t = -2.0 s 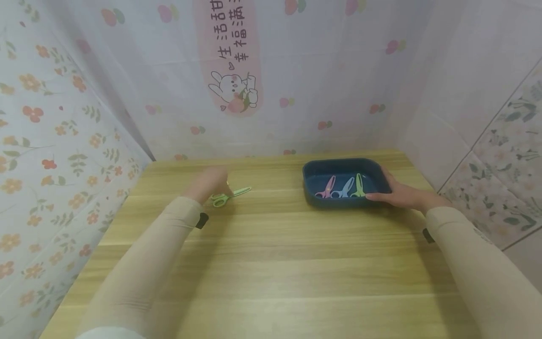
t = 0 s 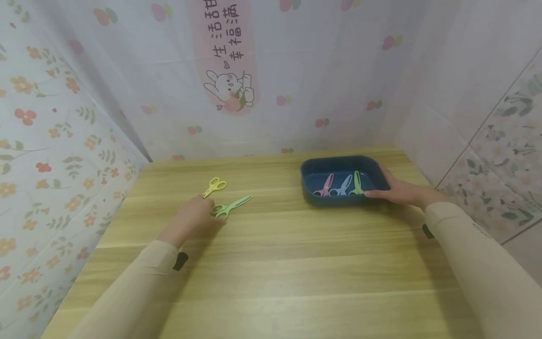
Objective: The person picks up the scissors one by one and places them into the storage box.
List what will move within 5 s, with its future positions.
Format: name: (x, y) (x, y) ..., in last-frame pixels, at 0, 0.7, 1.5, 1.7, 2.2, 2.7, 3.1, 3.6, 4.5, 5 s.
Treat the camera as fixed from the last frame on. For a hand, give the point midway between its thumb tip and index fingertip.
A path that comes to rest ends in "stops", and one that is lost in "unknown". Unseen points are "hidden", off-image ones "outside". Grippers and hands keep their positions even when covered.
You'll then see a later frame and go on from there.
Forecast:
light green scissors: (229, 207) (231, 207) (232, 206) (232, 207) (232, 206) (253, 183) (283, 166) (312, 163) (323, 177) (325, 177)
left hand: (219, 220) (221, 220) (221, 221) (221, 220) (222, 220) (242, 190) (273, 171) (307, 167) (320, 178) (317, 174)

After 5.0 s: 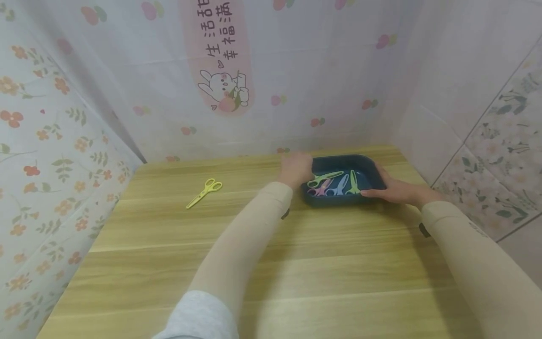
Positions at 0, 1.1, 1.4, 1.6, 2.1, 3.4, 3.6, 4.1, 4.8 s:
yellow scissors: (204, 192) (204, 192) (204, 192) (204, 192) (204, 192) (221, 188) (224, 190) (218, 192) (208, 194)
left hand: (313, 174) (276, 169) (256, 175) (241, 177) (221, 185) (224, 193) (227, 193) (228, 202) (215, 211)

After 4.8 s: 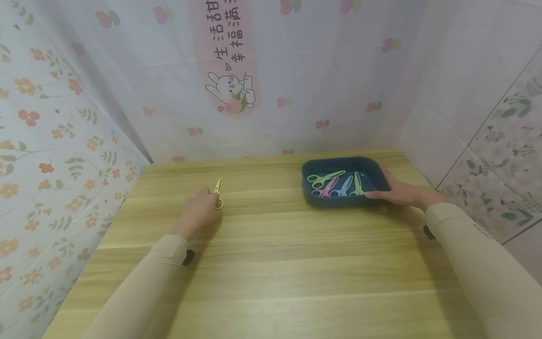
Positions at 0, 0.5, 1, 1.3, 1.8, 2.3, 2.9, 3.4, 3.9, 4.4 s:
yellow scissors: (217, 192) (217, 193) (217, 193) (217, 193) (217, 193) (220, 188) (231, 179) (237, 176) (251, 170) (273, 163)
left hand: (220, 211) (221, 208) (218, 209) (217, 209) (216, 209) (222, 201) (229, 192) (236, 189) (251, 183) (274, 175)

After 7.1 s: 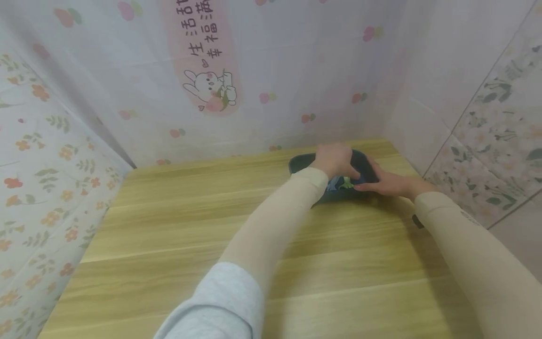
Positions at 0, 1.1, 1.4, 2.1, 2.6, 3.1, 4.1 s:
left hand: (356, 174) (342, 163) (329, 153) (279, 136) (238, 157) (224, 171) (221, 184)

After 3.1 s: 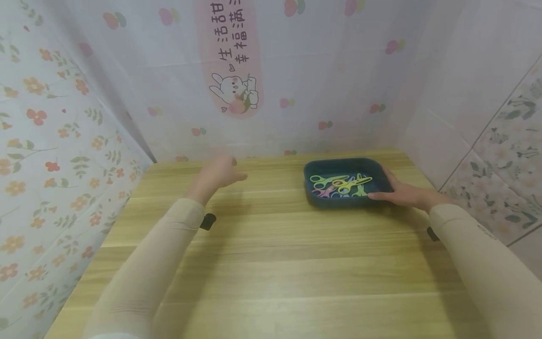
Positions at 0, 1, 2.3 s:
left hand: (243, 171) (239, 183) (239, 186)

